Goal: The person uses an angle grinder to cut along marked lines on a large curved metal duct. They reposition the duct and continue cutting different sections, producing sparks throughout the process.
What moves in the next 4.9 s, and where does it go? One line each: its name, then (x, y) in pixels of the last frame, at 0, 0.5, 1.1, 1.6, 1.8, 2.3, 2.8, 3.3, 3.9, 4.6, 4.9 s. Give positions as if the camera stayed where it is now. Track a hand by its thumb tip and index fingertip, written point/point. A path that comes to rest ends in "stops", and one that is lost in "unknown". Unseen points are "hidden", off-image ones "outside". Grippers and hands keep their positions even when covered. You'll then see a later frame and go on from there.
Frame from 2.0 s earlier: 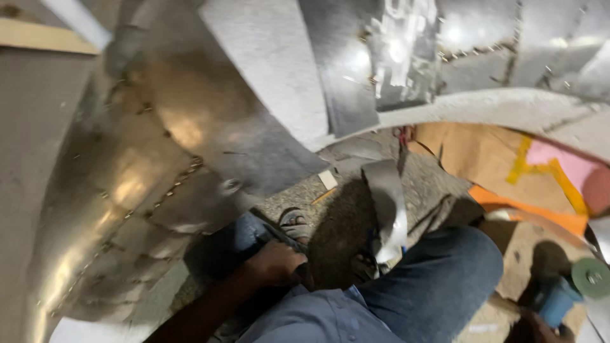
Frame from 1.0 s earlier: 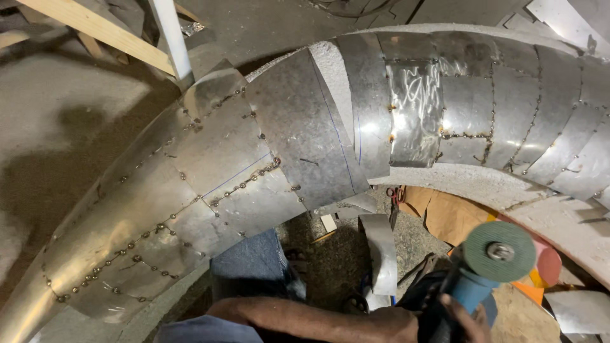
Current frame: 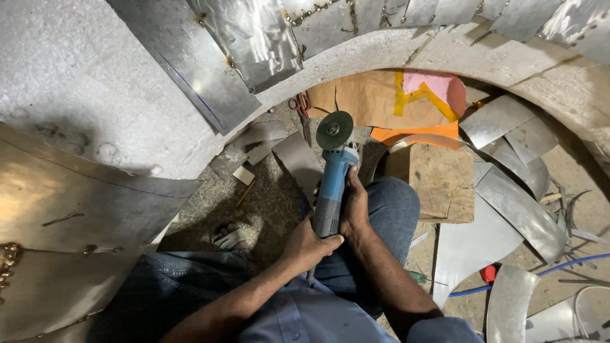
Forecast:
blue angle grinder: (334, 178) (329, 184) (314, 194) (294, 198) (295, 196) stops
tapered welded metal duct section: (52, 243) (52, 243) (38, 246) (45, 244) (47, 244) (52, 241) stops
left hand: (341, 239)/(330, 221) (340, 248)/(312, 220) (148, 238)/(169, 216) (150, 234)/(167, 218) (151, 234)/(167, 221) (156, 230)/(160, 210) (156, 232)/(162, 225) (157, 234)/(166, 223) stops
right hand: (356, 166)/(324, 176) (359, 164)/(324, 180) (307, 220)/(312, 179) (284, 225)/(293, 181) (283, 226)/(293, 176) (284, 221)/(295, 169) (284, 221)/(291, 173) (283, 222)/(295, 169) (282, 220)/(288, 174) (285, 218)/(293, 169) (285, 219)/(293, 171)

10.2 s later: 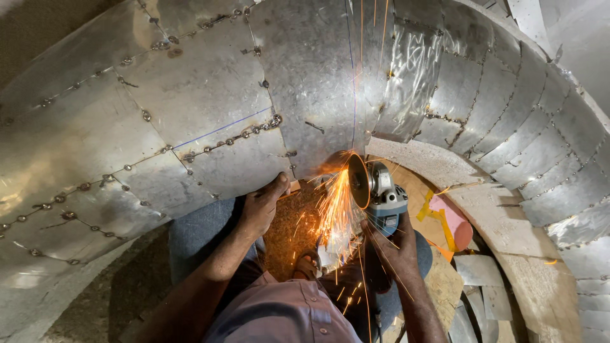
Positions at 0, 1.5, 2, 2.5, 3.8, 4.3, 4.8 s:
blue angle grinder: (386, 217) (388, 212) (389, 210) (390, 209) (390, 205) stops
right hand: (367, 225)/(384, 202) (367, 221)/(385, 196) (368, 220)/(387, 195) (369, 219)/(388, 195) (371, 213)/(385, 193) (370, 214)/(388, 192) (370, 212)/(386, 188)

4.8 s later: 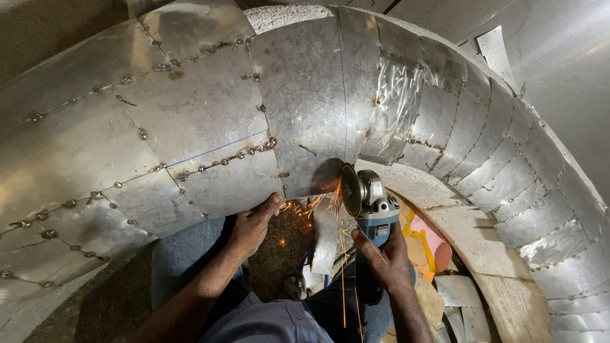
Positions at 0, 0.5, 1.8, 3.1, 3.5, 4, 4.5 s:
blue angle grinder: (376, 226) (378, 223) (377, 221) (380, 215) stops
right hand: (357, 234)/(372, 212) (359, 232)/(376, 210) (358, 228)/(377, 204) (360, 223)/(377, 200) (359, 222)/(377, 199) (360, 221)/(379, 198) (361, 219)/(381, 196)

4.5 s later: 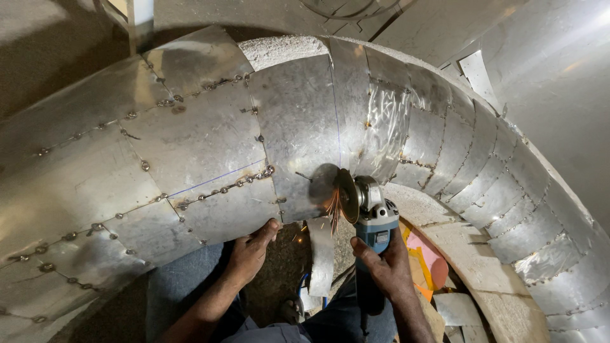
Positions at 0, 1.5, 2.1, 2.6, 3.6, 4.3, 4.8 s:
blue angle grinder: (376, 232) (373, 228) (373, 227) (373, 226) (378, 218) stops
right hand: (357, 241)/(375, 218) (354, 238)/(374, 211) (354, 237)/(374, 208) (354, 235)/(373, 208) (359, 230)/(379, 202) (359, 224)/(376, 201) (360, 225)/(379, 198)

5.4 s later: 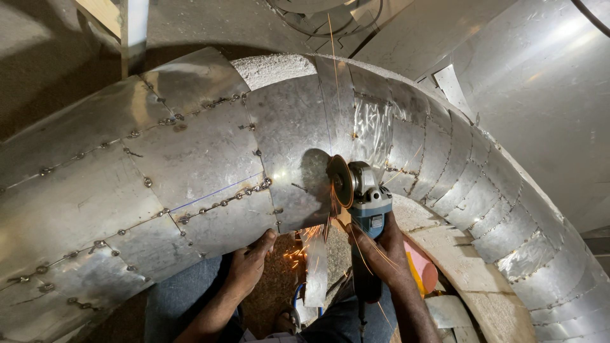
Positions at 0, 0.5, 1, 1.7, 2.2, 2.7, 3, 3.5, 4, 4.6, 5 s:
blue angle grinder: (370, 217) (370, 216) (369, 213) (368, 210) (364, 209) (368, 205) (373, 204) (372, 201) (375, 217) (370, 262) (351, 264)
left hand: (271, 234)/(271, 248) (271, 234)/(273, 248) (271, 233)/(272, 247) (271, 233)/(273, 242) (265, 234)/(266, 244) (269, 234)/(272, 240) (273, 231)/(273, 242) (273, 233)/(274, 244) (268, 230)/(271, 236) (277, 305)/(276, 290) (258, 275)/(276, 246)
right hand: (355, 231)/(372, 202) (354, 230)/(368, 203) (351, 227)/(367, 200) (352, 225)/(369, 195) (348, 223)/(364, 196) (355, 221)/(370, 191) (360, 220)/(375, 190) (358, 213)/(372, 188) (366, 228)/(381, 208) (370, 257)/(363, 257) (352, 255)/(345, 253)

